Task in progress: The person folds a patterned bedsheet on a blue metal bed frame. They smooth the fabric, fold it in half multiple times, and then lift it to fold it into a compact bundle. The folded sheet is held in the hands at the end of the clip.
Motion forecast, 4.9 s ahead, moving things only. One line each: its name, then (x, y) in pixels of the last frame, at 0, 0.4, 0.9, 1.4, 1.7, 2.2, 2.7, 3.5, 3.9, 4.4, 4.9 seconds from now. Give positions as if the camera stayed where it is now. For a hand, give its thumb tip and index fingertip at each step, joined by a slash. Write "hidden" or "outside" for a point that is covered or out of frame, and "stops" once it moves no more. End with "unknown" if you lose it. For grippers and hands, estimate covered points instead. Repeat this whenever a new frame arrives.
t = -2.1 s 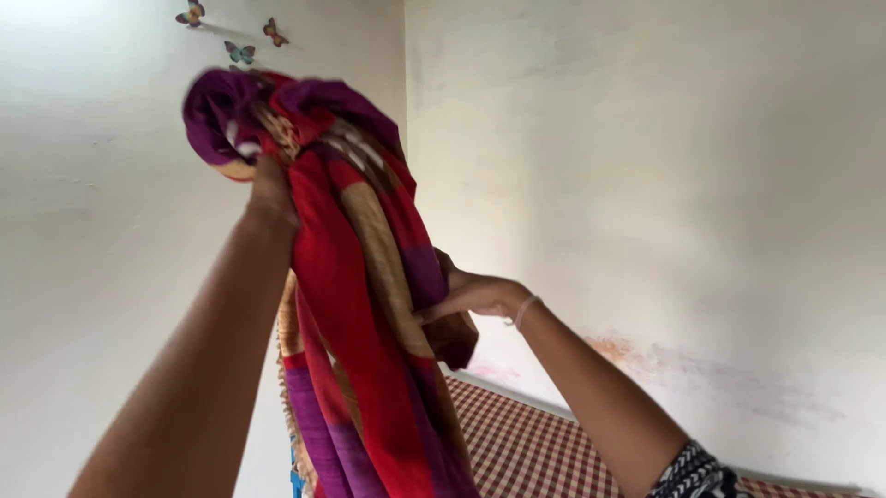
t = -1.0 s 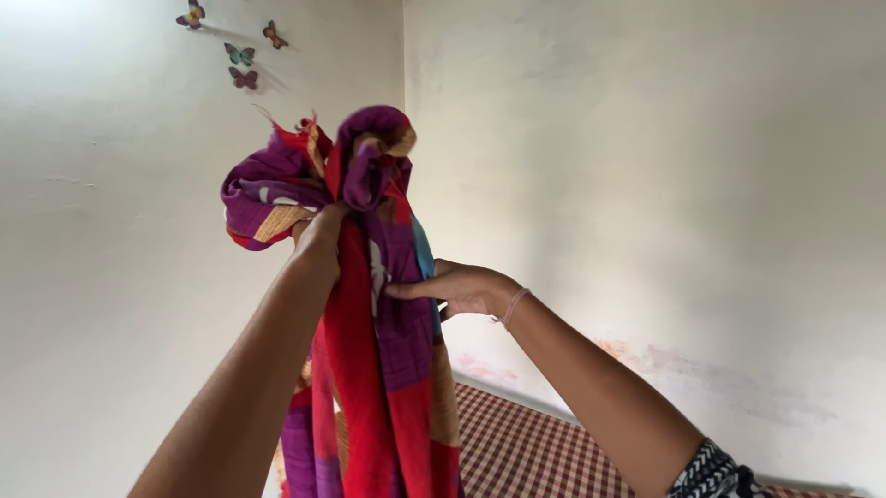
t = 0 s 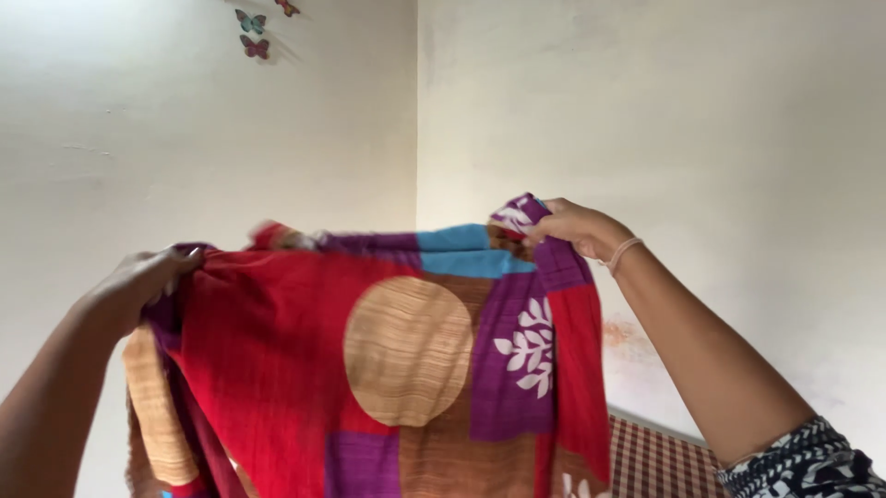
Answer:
multicolored patterned bedsheet: (381, 367) (370, 349) (358, 362) (367, 395) (386, 376) (412, 389) (422, 374) (408, 429) (409, 422) (417, 396) (433, 394)
left hand: (199, 253)/(187, 270) (154, 234)/(146, 236) (181, 264)/(71, 225) (169, 296)/(107, 274) (176, 311)/(118, 253) (173, 327)/(166, 312) (190, 278)/(170, 272) (186, 362)/(175, 378) (182, 377)/(166, 397) (214, 369)/(204, 314) (205, 363)/(184, 361)
right hand: (527, 239)/(519, 230) (532, 167)/(511, 189) (543, 217)/(525, 202) (533, 251)/(532, 235) (581, 217)/(569, 230) (602, 211)/(592, 222) (567, 217)/(596, 197) (554, 271)/(567, 244) (572, 239)/(567, 248) (581, 254)/(582, 206) (609, 234)/(591, 180)

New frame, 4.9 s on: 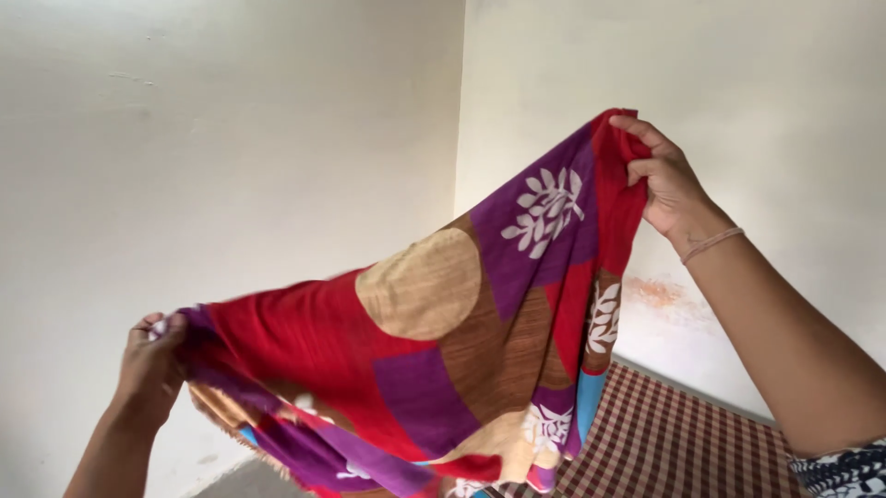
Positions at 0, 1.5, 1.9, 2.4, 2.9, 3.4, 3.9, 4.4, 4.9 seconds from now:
multicolored patterned bedsheet: (436, 353) (407, 357) (454, 352) (433, 344) (464, 335) (416, 329) (454, 356) (411, 370) (361, 368)
left hand: (190, 324)/(167, 322) (341, 244)/(325, 229) (397, 307)/(405, 292) (369, 229)/(359, 241) (381, 308)/(376, 360) (261, 314)/(242, 342) (375, 255)/(364, 245) (335, 207)/(329, 237) (87, 239)/(90, 249)
right hand: (628, 182)/(612, 121) (404, 190)/(401, 204) (420, 202)/(423, 215) (450, 179)/(453, 196) (459, 161)/(458, 176) (471, 157)/(469, 173) (414, 204)/(425, 217) (471, 222)/(453, 186) (544, 218)/(540, 212)

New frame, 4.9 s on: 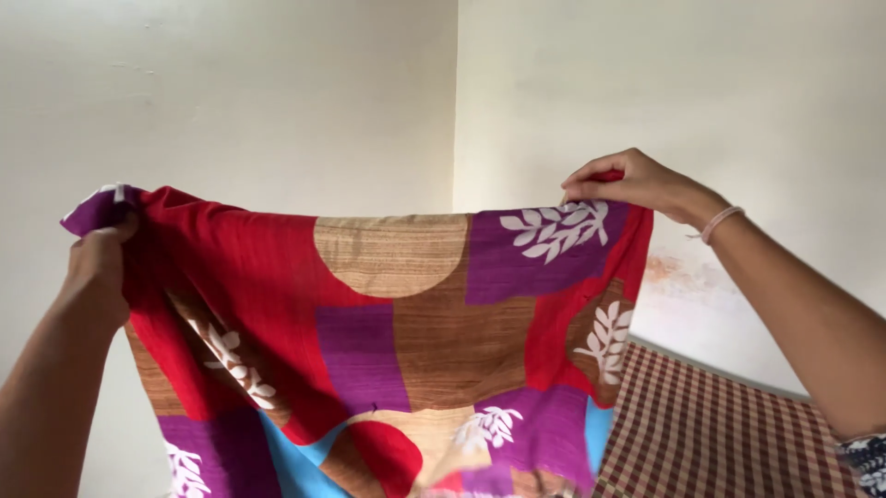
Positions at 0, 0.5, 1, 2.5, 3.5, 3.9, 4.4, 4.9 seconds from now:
multicolored patterned bedsheet: (381, 346) (365, 349) (386, 329) (398, 317) (482, 310) (445, 296) (326, 299) (361, 317)
left hand: (132, 215)/(135, 225) (96, 217)/(99, 224) (51, 223)/(82, 224) (336, 164)/(308, 131) (354, 281)/(348, 284) (314, 228)/(326, 226) (283, 191)/(293, 183) (166, 241)/(161, 221)
right hand: (572, 200)/(568, 193) (583, 246)/(583, 230) (613, 153)/(606, 150) (478, 276)/(471, 254) (515, 128)/(506, 150) (583, 88)/(523, 112) (466, 217)/(419, 269) (485, 196)/(441, 217)

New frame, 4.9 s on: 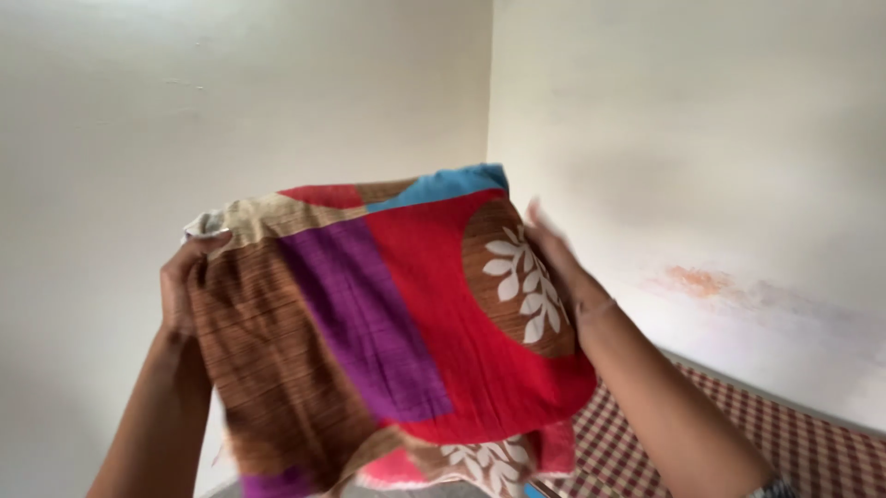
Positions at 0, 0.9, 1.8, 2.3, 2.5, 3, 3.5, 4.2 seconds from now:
multicolored patterned bedsheet: (395, 325) (308, 395) hidden hidden hidden hidden hidden hidden
left hand: (216, 244)/(214, 225) (150, 419)/(114, 350) unknown
right hand: (525, 204)/(479, 225) (394, 309)/(362, 230) outside unknown

